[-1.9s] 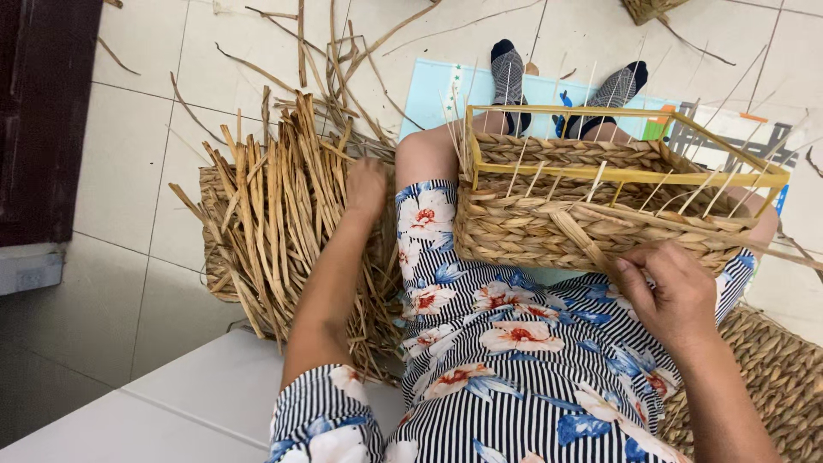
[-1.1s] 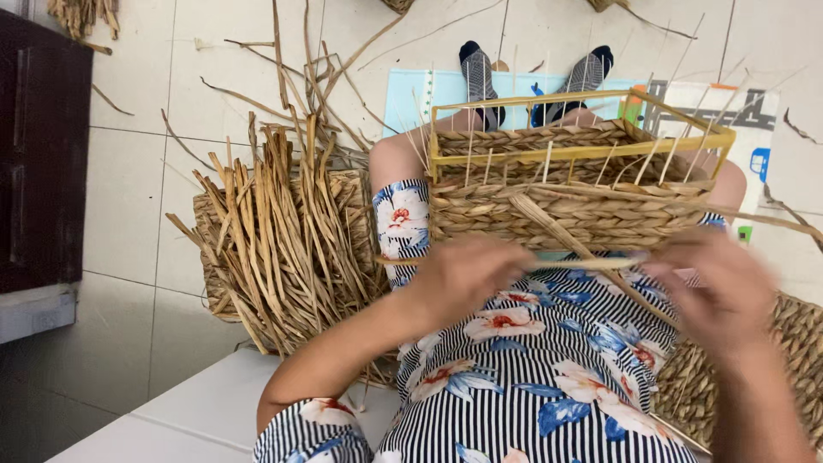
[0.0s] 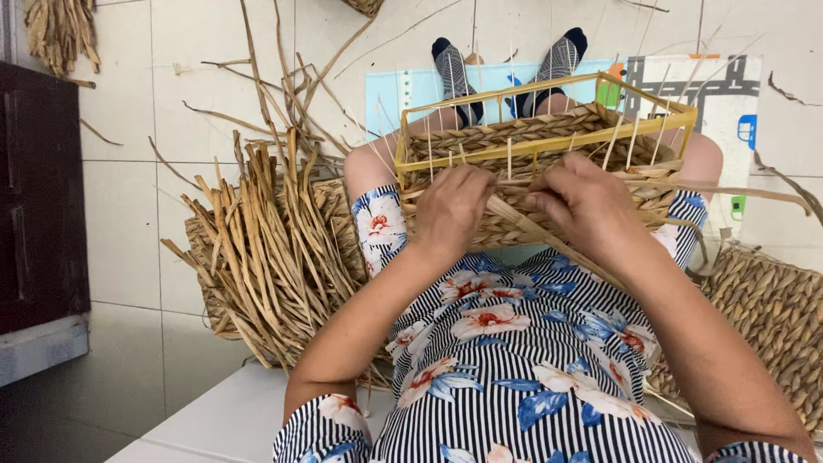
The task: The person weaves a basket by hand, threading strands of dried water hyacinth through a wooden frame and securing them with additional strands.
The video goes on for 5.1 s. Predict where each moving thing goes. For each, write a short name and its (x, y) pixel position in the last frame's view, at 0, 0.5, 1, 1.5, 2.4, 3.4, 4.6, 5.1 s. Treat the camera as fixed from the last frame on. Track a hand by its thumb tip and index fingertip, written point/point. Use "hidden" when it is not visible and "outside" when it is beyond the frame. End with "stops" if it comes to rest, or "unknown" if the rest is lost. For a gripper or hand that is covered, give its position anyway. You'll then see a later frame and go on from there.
long thin water hyacinth strand: (669, 185) (675, 183) (690, 174) (634, 229) (550, 231) (656, 153) (598, 290) (561, 286)
thick tapered water hyacinth strand: (566, 251) (514, 218) (562, 168) (635, 94) (688, 217) (717, 184) (614, 299) (579, 293)
left hand: (491, 184)/(490, 180) (491, 181)/(486, 178) (511, 198)/(510, 179) (495, 183)/(493, 174) (506, 172)/(496, 176) (529, 191)/(525, 184) (500, 156)/(507, 152) (498, 177)/(499, 177)
right hand: (533, 201)/(539, 189) (505, 195)/(511, 182) (566, 183)/(566, 171) (511, 185)/(508, 177) (576, 197)/(580, 187) (593, 155)/(596, 151) (516, 189)/(520, 176) (516, 201)/(512, 180)

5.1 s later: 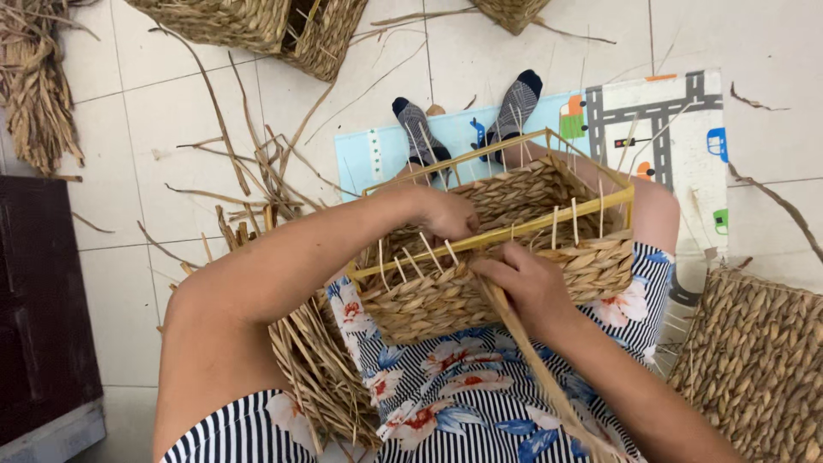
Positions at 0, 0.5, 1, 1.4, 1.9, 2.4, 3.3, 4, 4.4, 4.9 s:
woven basket with yellow frame: (491, 239) (494, 237) (492, 235) (494, 232) (497, 228) (488, 231) (493, 228) (499, 220) (492, 227) (486, 225)
long thin water hyacinth strand: (540, 367) (545, 358) (548, 344) (458, 218) (416, 140) (486, 165) (548, 284) (631, 278) (639, 291) (574, 277)
thick tapered water hyacinth strand: (553, 386) (533, 369) (575, 363) (545, 329) (508, 288) (529, 309) (540, 311) (601, 357) (527, 298) (699, 187)
left hand: (468, 245)/(471, 242) (462, 232)/(463, 237) (454, 245)/(467, 243) (436, 187)/(438, 177) (388, 133)/(363, 158) (501, 231)/(498, 231) (474, 249)/(473, 244) (480, 256)/(498, 231) (486, 258)/(491, 246) (500, 247)/(495, 236)
right hand: (480, 284)/(473, 264) (475, 278)/(473, 258) (475, 275)/(471, 261) (479, 275)/(477, 239) (516, 272)/(517, 257) (525, 259)/(517, 228) (592, 321)/(571, 282) (728, 313)/(732, 303) (539, 320)/(546, 296) (596, 237)/(610, 218)

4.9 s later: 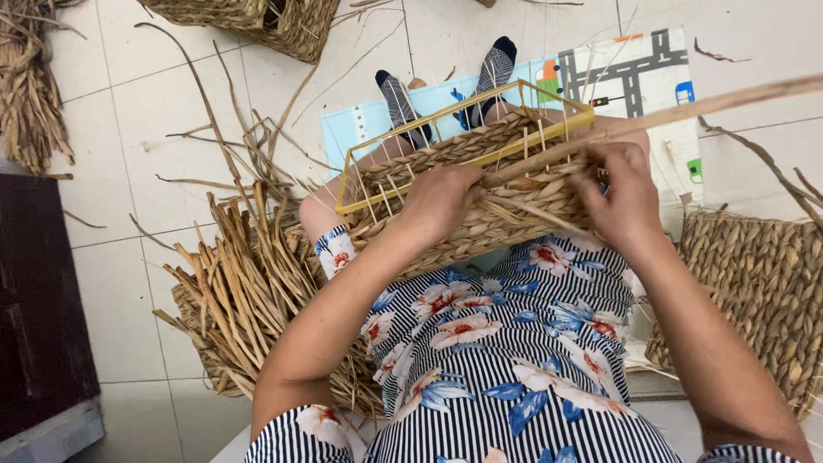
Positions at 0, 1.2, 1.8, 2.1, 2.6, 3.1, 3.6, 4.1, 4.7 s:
long thin water hyacinth strand: (553, 219) (556, 248) (542, 285) (533, 274) (534, 269) (558, 161) (602, 231) (662, 207) (672, 192)
thick tapered water hyacinth strand: (656, 120) (644, 120) (557, 142) (595, 190) (647, 212) (688, 237) (601, 225) (593, 283) (548, 230)
left hand: (484, 198)/(480, 189) (477, 191)/(474, 182) (466, 189)/(467, 181) (473, 189)/(479, 183) (490, 172)/(478, 162) (502, 196)/(504, 185) (495, 198)/(489, 188) (505, 185)/(495, 187) (509, 188)/(510, 178)
right hand: (571, 179)/(582, 160) (591, 169)/(604, 163) (491, 217)/(482, 205) (545, 203)/(545, 178) (556, 198)/(560, 189) (583, 176)/(572, 165) (500, 203)/(505, 184) (541, 199)/(539, 176) (546, 253)/(557, 227)

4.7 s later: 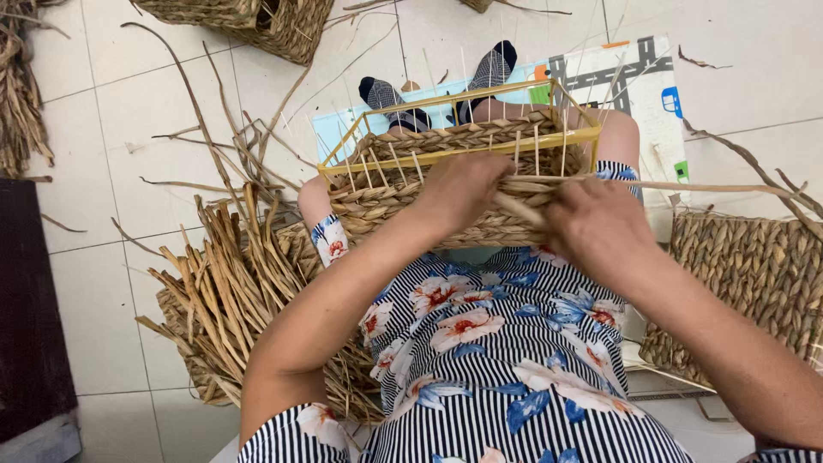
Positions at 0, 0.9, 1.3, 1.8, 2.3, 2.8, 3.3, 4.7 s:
woven basket with yellow frame: (458, 170) (459, 170) (459, 164) (459, 160) (457, 166) (455, 169) (453, 168) (441, 176)
long thin water hyacinth strand: (669, 186) (564, 261) (566, 266) (526, 217) (530, 235) (622, 135) (636, 224) hidden
thick tapered water hyacinth strand: (547, 225) (627, 154) (662, 202) (571, 209) (601, 249) (655, 199) (623, 236) (685, 112)
left hand: (507, 184)/(508, 174) (512, 181)/(512, 174) (514, 173)/(505, 179) (532, 169)/(532, 163) (527, 167)/(527, 164) (532, 184)/(529, 181) (517, 185)/(521, 171) (544, 175)/(539, 173)
right hand: (544, 249)/(555, 222) (528, 205)/(527, 195) (556, 196)/(564, 191) (531, 237)/(554, 224) (519, 252)/(531, 235) (592, 126)/(594, 124) (536, 168)/(533, 181) (552, 179)/(566, 178)

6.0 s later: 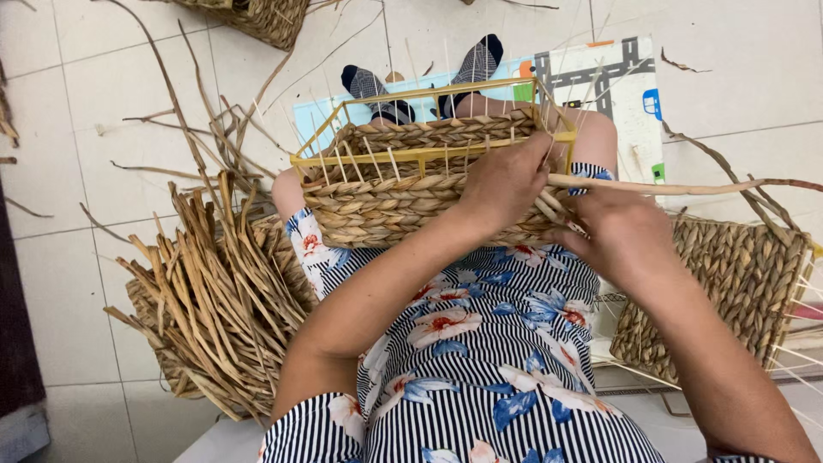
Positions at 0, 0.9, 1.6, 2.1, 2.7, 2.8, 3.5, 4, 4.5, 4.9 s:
woven basket with yellow frame: (430, 167) (425, 168) (425, 170) (426, 165) (429, 162) (430, 163) (505, 150) (505, 150) (482, 163) (459, 177)
thick tapered water hyacinth strand: (682, 189) (621, 146) (608, 222) (604, 221) (608, 219) (609, 221) (624, 234) stops
wide golden water hyacinth strand: hidden hidden hidden hidden hidden hidden (202, 240) (202, 240) (186, 325) (157, 311)
left hand: (545, 166)/(543, 158) (544, 183)/(546, 166) (545, 181)/(544, 178) (545, 175)/(549, 167) (545, 177)/(552, 170) (545, 176)/(557, 162) (210, 250)/(207, 250) (221, 315)/(230, 311) (221, 333)/(226, 331) (201, 309)/(200, 319)
right hand: (559, 225)/(580, 211) (572, 158)/(569, 148) (569, 155)/(564, 146) (596, 150)/(591, 147) (612, 133)/(622, 133) (641, 123)/(637, 122) unknown

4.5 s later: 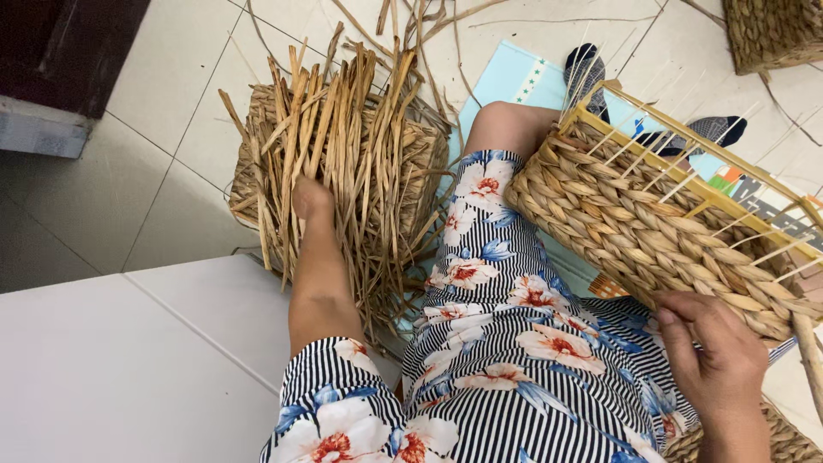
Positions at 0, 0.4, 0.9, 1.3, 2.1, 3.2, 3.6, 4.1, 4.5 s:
woven basket with yellow frame: (669, 212) (676, 214) (708, 230) (708, 230) (704, 192) (697, 193) (684, 194) (800, 257) (711, 268)
thick tapered water hyacinth strand: (810, 360) (810, 360) (810, 360) (810, 360) (802, 350) (768, 324) outside outside outside
wide golden water hyacinth strand: (309, 161) (313, 133) (518, 187) (708, 296) outside outside outside outside (776, 420)
left hand: (313, 186)/(316, 188) (326, 156)/(318, 164) (616, 268)/(624, 265) (562, 167)/(574, 157) outside outside (802, 281)/(821, 267) outside (656, 237)/(661, 232)
right hand: (666, 309)/(668, 303) (659, 311)/(661, 300) (644, 302)/(658, 290) outside outside outside outside outside outside

